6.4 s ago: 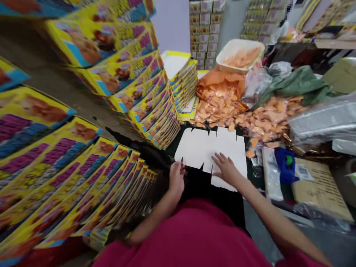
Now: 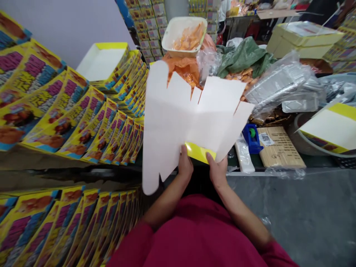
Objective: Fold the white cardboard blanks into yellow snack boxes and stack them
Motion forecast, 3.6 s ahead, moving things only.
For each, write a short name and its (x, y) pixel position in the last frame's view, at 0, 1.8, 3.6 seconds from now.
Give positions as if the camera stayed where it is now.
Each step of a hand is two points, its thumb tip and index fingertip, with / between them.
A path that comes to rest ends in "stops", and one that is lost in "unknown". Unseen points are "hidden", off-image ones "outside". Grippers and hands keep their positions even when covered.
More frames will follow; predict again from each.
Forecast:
white and yellow cardboard box blank: (196, 125) (213, 138) (200, 138)
right hand: (208, 154)/(217, 144) (210, 163)/(211, 156) (223, 154)/(220, 150)

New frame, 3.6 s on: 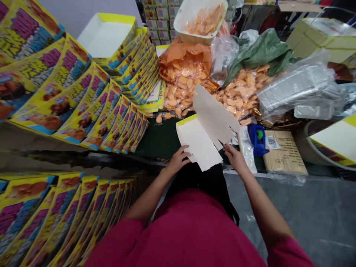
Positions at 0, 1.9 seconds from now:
right hand: (226, 152)/(223, 148) (214, 155)/(213, 151)

